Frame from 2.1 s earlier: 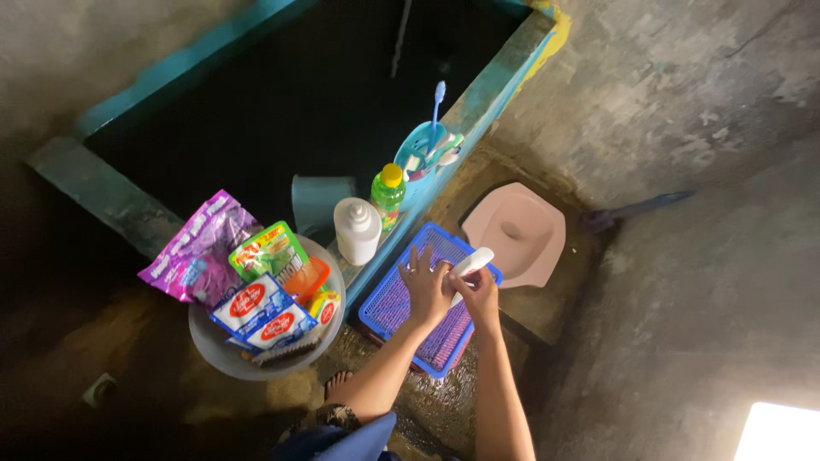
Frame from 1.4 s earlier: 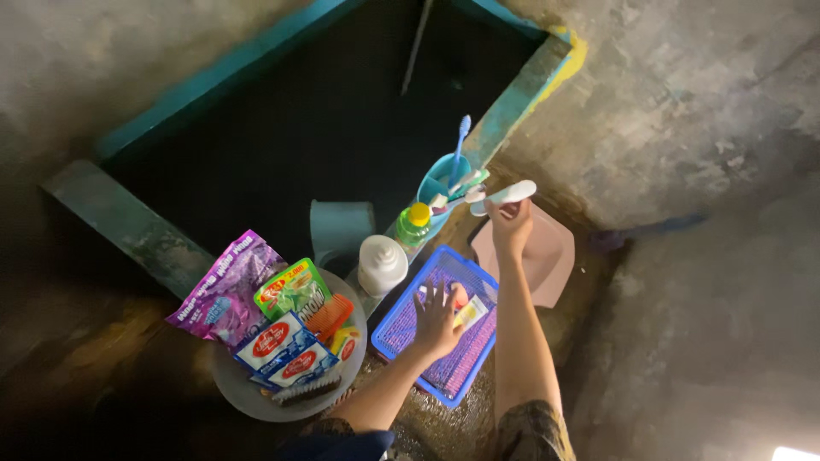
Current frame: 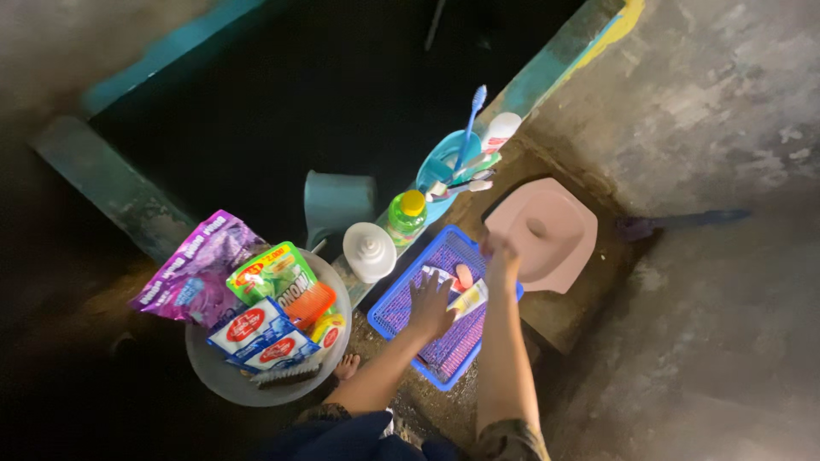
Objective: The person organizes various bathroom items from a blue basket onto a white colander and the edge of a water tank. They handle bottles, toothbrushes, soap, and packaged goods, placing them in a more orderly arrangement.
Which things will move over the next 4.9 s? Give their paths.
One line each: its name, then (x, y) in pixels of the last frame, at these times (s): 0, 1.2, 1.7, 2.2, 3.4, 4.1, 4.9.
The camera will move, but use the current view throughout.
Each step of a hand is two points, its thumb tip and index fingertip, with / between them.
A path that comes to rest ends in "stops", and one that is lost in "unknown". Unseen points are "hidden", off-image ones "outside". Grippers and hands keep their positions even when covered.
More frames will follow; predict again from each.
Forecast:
white and yellow face wash tube: (468, 301) (476, 295) (496, 261) (533, 221) (525, 103) (532, 95) (532, 95)
left hand: (456, 311)/(450, 278) (447, 308)/(446, 293) (469, 290)/(467, 280) (486, 268)/(481, 241) (464, 281)/(460, 260) (458, 290)/(446, 254) (436, 316)/(426, 281)
right hand: (498, 236)/(487, 239) (458, 293)/(464, 298) (483, 283)/(487, 275) (496, 237)/(515, 240) (509, 121)/(525, 116) (504, 217)/(502, 215) (456, 266)/(460, 248)

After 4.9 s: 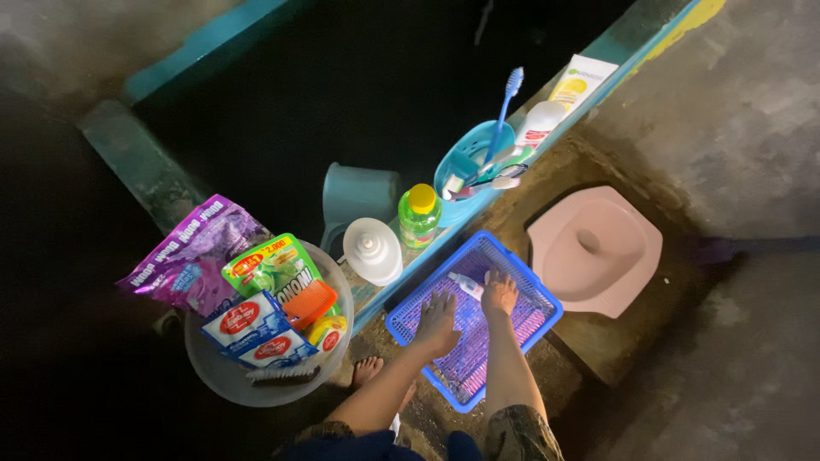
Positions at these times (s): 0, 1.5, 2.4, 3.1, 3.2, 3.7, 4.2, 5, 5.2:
red and white toothpaste tube: (470, 287) (472, 305) (457, 361) (238, 371) (255, 360) (291, 327) (279, 341) stops
pink soap bar: hidden hidden (475, 370) (341, 378) (327, 370) (299, 360) stops
blue plastic basket: (474, 320) (474, 320) (474, 320) (474, 320) (474, 320) (474, 320) (474, 320) (631, 349) (556, 355)
left hand: (458, 333)/(451, 293) (454, 330)/(444, 294) (456, 359)/(453, 360) (239, 349)/(238, 344) (243, 337)/(244, 335) (260, 320)/(256, 304) (298, 362)/(293, 336) (454, 364)/(457, 357) (459, 349)/(462, 342)
right hand: (486, 279)/(493, 261) (471, 301)/(476, 296) (480, 363)/(475, 343) (339, 387)/(356, 353) (322, 375)/(333, 345) (293, 363)/(298, 342) (413, 358)/(433, 346) (604, 437)/(596, 432) (577, 434)/(559, 427)

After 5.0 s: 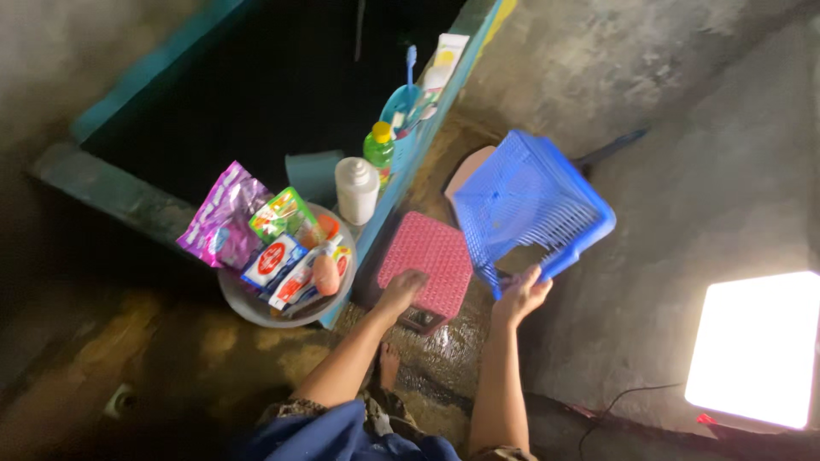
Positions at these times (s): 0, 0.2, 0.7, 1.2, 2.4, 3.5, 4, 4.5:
blue plastic basket: (528, 213) (491, 249) (459, 273) (467, 265) (459, 244) (475, 226) (483, 224) (471, 226)
blue patterned cloth: hidden hidden hidden hidden outside outside outside (779, 198)
left hand: (426, 275)/(426, 277) (425, 268)/(425, 270) (419, 266)/(417, 268) (418, 267)/(418, 268) (407, 277)/(398, 263) (427, 256)/(428, 252) (431, 253)/(431, 249) (422, 262)/(421, 249)
right hand: (534, 268)/(529, 271) (522, 290)/(510, 292) (493, 305)/(482, 308) (487, 292)/(485, 292) (437, 317)/(445, 297) outside unknown

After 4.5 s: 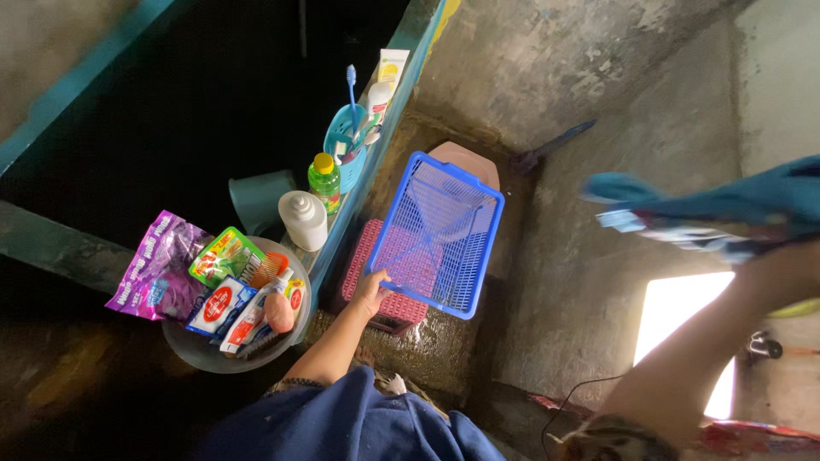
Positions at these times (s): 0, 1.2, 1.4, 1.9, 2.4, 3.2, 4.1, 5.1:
blue plastic basket: (436, 234) (439, 239) (439, 239) (447, 261) (445, 254) (464, 252) (452, 242) (442, 243)
blue patterned cloth: (717, 211) (407, 260) (397, 266) (444, 234) (422, 245) (437, 218) (408, 252) (400, 254)
right hand: (816, 215)/(819, 207) (416, 267)/(407, 243) (412, 278)/(402, 258) (445, 228)/(450, 209) (417, 256)/(417, 234) (446, 200)/(458, 183) (408, 254)/(406, 251) (400, 252)/(404, 234)

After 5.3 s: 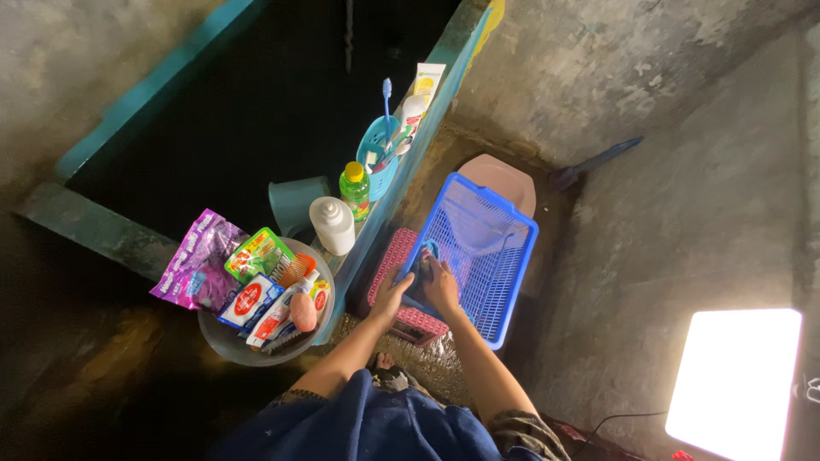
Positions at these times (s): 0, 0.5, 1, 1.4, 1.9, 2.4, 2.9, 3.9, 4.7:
blue plastic basket: (470, 259) (459, 259) (488, 264) (484, 260) (493, 253) (500, 256) (460, 275) (424, 272) (426, 274)
blue patterned cloth: (424, 266) (426, 277) (484, 249) (457, 261) (468, 289) (446, 304) (481, 276) (475, 290) (488, 287)
left hand: (411, 277)/(408, 266) (414, 281)/(404, 270) (416, 281)/(413, 257) (415, 280)/(410, 260) (418, 272)/(413, 254) (424, 270)/(421, 255) (407, 284)/(403, 265) (385, 287)/(373, 259) (478, 279)/(475, 278)
right hand: (426, 275)/(429, 254) (426, 289)/(423, 267) (479, 237)/(496, 216) (451, 272)/(450, 249) (460, 290)/(459, 271) (449, 309)/(445, 302) (492, 270)/(491, 261) (484, 284)/(483, 277) (484, 286)/(496, 266)

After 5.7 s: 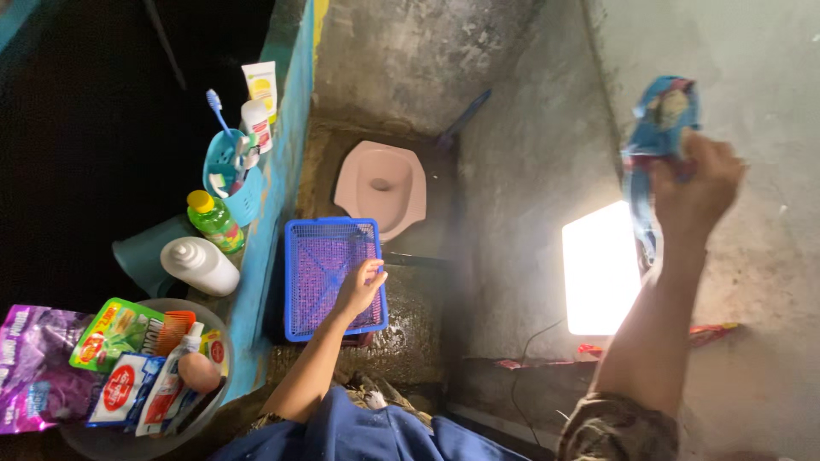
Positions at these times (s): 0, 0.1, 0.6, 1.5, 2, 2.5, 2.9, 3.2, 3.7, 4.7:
blue patterned cloth: (659, 138) (698, 140) (700, 172) (698, 180) (656, 157) hidden hidden hidden hidden hidden
teal water dipper: (146, 254) (146, 254) (146, 254) (146, 254) (146, 254) (146, 254) (146, 254) (161, 256) (158, 255) outside
left hand: (385, 273)/(381, 261) (392, 275)/(387, 262) (399, 286)/(395, 272) (396, 280)/(391, 269) (412, 301)/(411, 279) (253, 414)/(261, 389) outside outside outside outside
right hand: (660, 172)/(678, 153) (704, 179)/(716, 152) (679, 169)/(680, 158) (636, 179)/(675, 137) (532, 121)/(550, 124) (91, 257)/(78, 242) (106, 225)/(110, 222) (145, 252)/(147, 250) (157, 238)/(154, 214) (50, 203)/(51, 193)

